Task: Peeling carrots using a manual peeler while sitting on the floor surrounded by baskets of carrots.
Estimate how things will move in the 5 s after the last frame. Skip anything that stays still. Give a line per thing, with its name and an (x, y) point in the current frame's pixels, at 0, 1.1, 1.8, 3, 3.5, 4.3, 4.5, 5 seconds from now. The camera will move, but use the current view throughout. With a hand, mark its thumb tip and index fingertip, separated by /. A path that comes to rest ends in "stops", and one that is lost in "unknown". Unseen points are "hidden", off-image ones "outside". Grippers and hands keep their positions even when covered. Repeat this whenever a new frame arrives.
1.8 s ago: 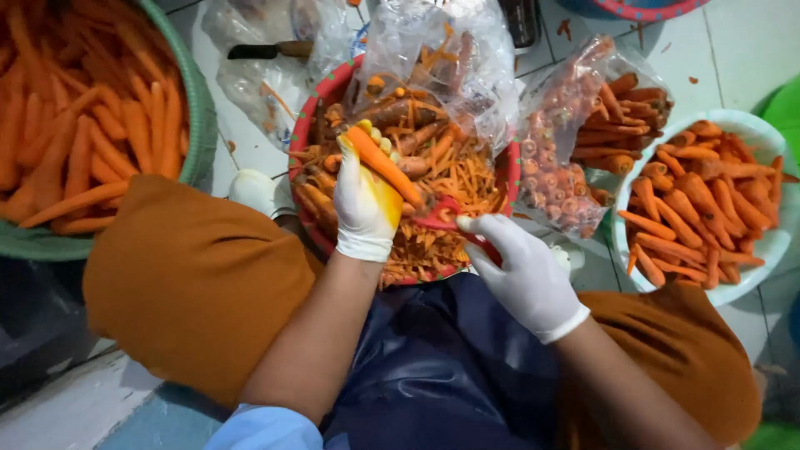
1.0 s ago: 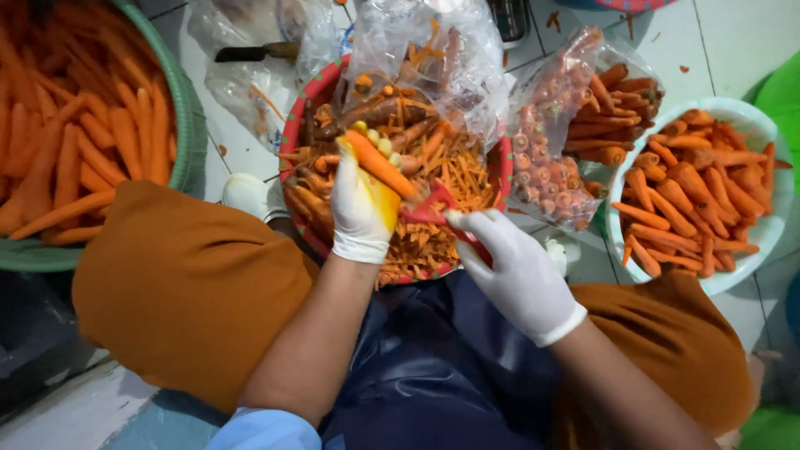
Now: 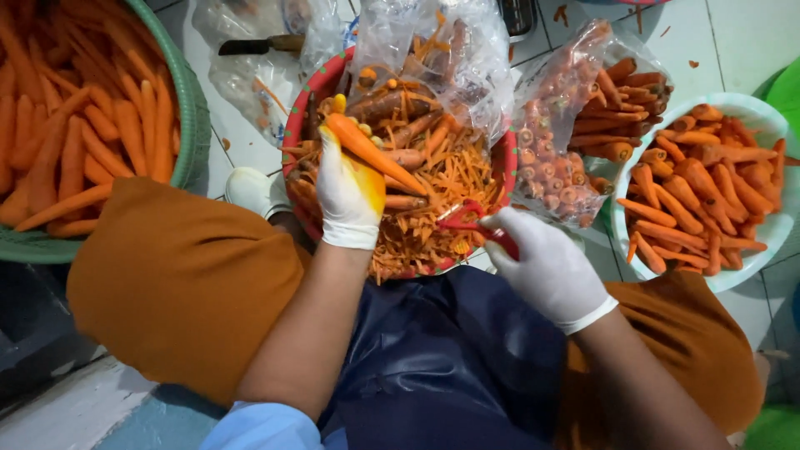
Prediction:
red peeler: (475, 224) (447, 188) (456, 188) (465, 244) (446, 191) (499, 189) (500, 207) (642, 212)
tapered orange carrot: (372, 154) (395, 163) (403, 171) (376, 160) (409, 173) (434, 184) (462, 195) (616, 184)
left hand: (320, 128)/(340, 109) (359, 140)/(381, 129) (357, 133)/(385, 131) (324, 134)/(346, 118) (367, 129)/(399, 129) (398, 146)/(408, 142) (435, 175)/(436, 168) (367, 155)/(352, 141)
right hand: (487, 250)/(490, 226) (462, 222)/(461, 188) (470, 222)/(469, 188) (475, 265)/(479, 242) (461, 227)/(461, 192) (481, 225)/(490, 183) (488, 240)/(494, 201) (632, 240)/(642, 228)

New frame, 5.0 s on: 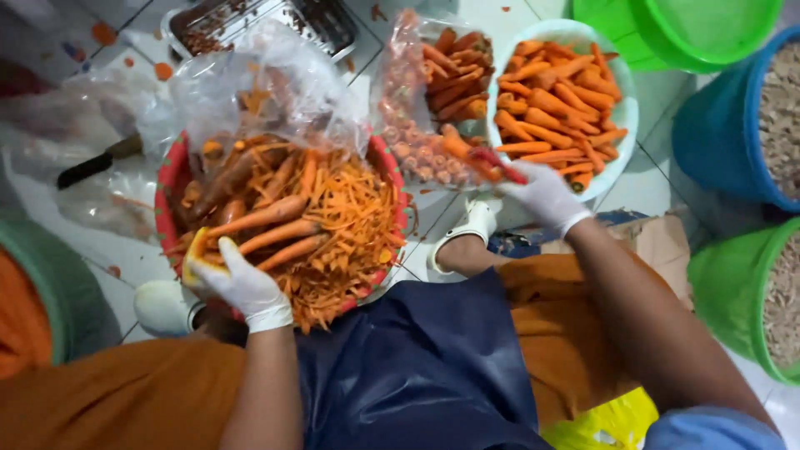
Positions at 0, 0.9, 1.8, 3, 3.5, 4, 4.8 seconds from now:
red peeler: (496, 165) (601, 171) (610, 127) (321, 239) (329, 284) (303, 243) (309, 249)
long thin-tipped carrot: (275, 235) (293, 232) (285, 239) (275, 252) (230, 239) (276, 236) (242, 231)
left hand: (223, 238)/(200, 232) (259, 248)/(258, 240) (271, 245)/(259, 235) (215, 240)/(249, 218) (159, 253)/(179, 231) (213, 230)/(235, 214) (181, 233)/(208, 214)
right hand: (501, 193)/(504, 178) (618, 181)/(625, 185) (606, 147)/(609, 155) (350, 269)/(328, 230) (361, 301)/(337, 277) (328, 264)/(309, 231) (338, 272)/(325, 257)

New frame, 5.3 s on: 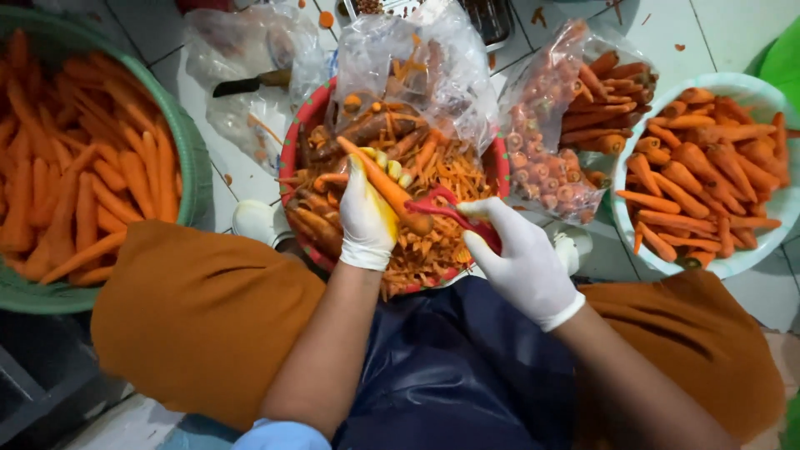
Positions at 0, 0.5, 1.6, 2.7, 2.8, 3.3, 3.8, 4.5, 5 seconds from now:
red peeler: (450, 212) (467, 237) (447, 203) (469, 216) (508, 236) (466, 198) (487, 235) (480, 228) (443, 195)
long thin-tipped carrot: (386, 186) (376, 179) (398, 179) (387, 181) (381, 184) (410, 188) (384, 182) (397, 181) (408, 183)
left hand: (344, 153)/(367, 151) (322, 150)/(344, 147) (360, 150)/(384, 149) (350, 161)/(366, 153) (332, 164)/(346, 151) (369, 158)/(391, 159) (341, 152)/(354, 148) (354, 154)/(366, 149) (369, 153)/(387, 156)
right hand: (465, 241)/(461, 209) (483, 262)/(483, 244) (471, 230)/(463, 214) (491, 244)/(487, 230) (521, 259)/(512, 241) (483, 228)/(479, 196) (503, 257)/(500, 239) (500, 258)/(494, 238) (463, 229)/(456, 210)

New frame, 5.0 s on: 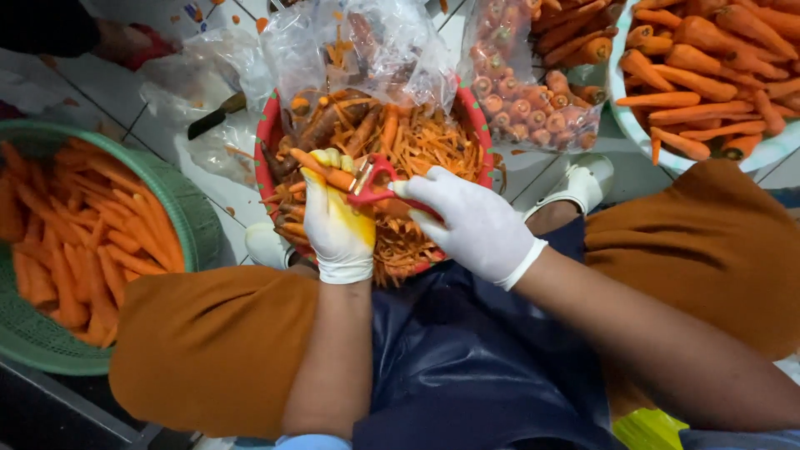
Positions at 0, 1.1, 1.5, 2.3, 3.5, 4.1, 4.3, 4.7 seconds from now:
red peeler: (384, 188) (375, 187) (441, 218) (397, 206) (403, 209) (384, 186) (377, 192) (441, 230)
long thin-tipped carrot: (350, 184) (353, 186) (334, 185) (341, 182) (339, 181) (367, 193) (358, 191) (330, 191)
left hand: (300, 167)/(320, 164) (309, 165)/(316, 150) (277, 162)/(294, 153) (299, 168)/(325, 161) (300, 172)/(317, 160) (308, 164)/(325, 156) (297, 166)/(320, 159) (266, 173)/(279, 161)
right hand: (414, 216)/(403, 199) (415, 223)/(395, 190) (472, 240)/(458, 213) (427, 232)/(415, 216) (434, 243)/(420, 210) (418, 220)/(399, 179) (408, 222)/(392, 199) (468, 250)/(457, 210)

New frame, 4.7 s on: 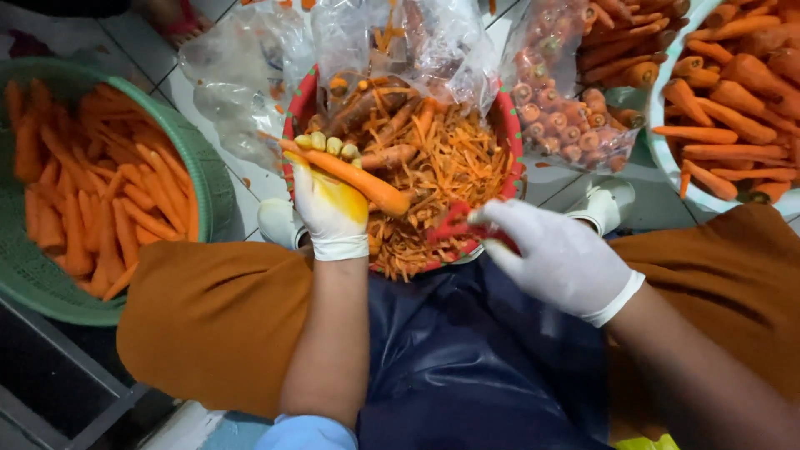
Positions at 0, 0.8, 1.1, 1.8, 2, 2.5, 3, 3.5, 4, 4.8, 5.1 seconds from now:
red peeler: (462, 226) (553, 97) (514, 125) (399, 189) (433, 222) (405, 169) (442, 212) (425, 214) (384, 176) (398, 190) (463, 214)
long thin-tipped carrot: (351, 177) (481, 170) (412, 150) (345, 165) (333, 164) (366, 163) (333, 166) (341, 166) (356, 168) stops
left hand: (290, 152)/(304, 141) (457, 183)/(462, 167) (365, 148)/(364, 133) (288, 155)/(311, 127) (256, 157)/(285, 126) (314, 149)/(337, 127) (274, 158)/(296, 133) (287, 156)/(305, 133) (297, 153)/(322, 130) (289, 143)/(326, 127) (281, 145)/(309, 127)
right hand: (488, 249)/(480, 209) (515, 144)/(514, 121) (474, 167)/(478, 141) (423, 216)/(408, 191) (457, 249)/(453, 220) (423, 206)/(416, 169) (464, 238)/(459, 210) (448, 246)/(443, 217) (407, 212)/(393, 175) (423, 221)/(413, 196) (489, 239)/(482, 210)

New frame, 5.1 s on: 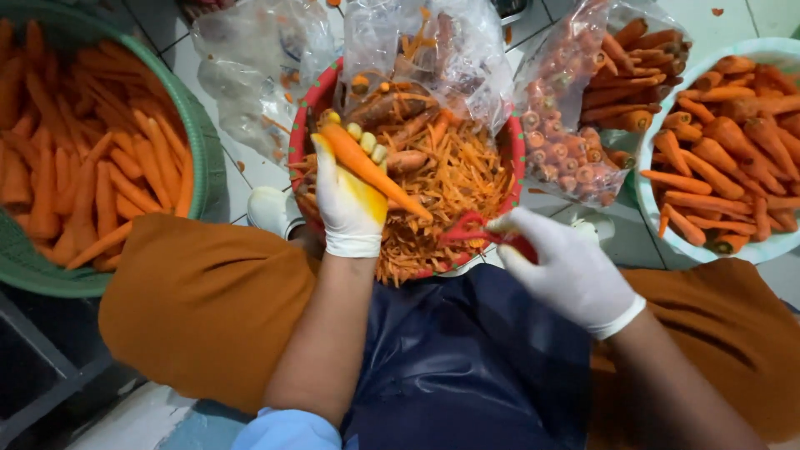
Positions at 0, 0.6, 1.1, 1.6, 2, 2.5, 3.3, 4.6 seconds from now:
red peeler: (481, 233) (483, 243) (437, 198) (500, 215) (441, 203) (500, 209) (559, 210) (716, 223)
long thin-tipped carrot: (372, 171) (377, 173) (393, 176) (378, 176) (396, 180) (366, 167) (528, 170) hidden
left hand: (307, 136)/(337, 121) (307, 139)/(344, 127) (337, 140)/(367, 128) (304, 141)/(338, 142) (342, 140)/(371, 156) (285, 138)/(326, 128) (450, 172)/(467, 165) (407, 205)/(395, 182)
right hand: (504, 260)/(501, 231) (502, 269)/(496, 232) (460, 232)/(449, 201) (525, 238)/(515, 214) (472, 244)/(461, 208) (535, 236)/(516, 183) (558, 234)/(555, 212) (701, 222)/(686, 216)

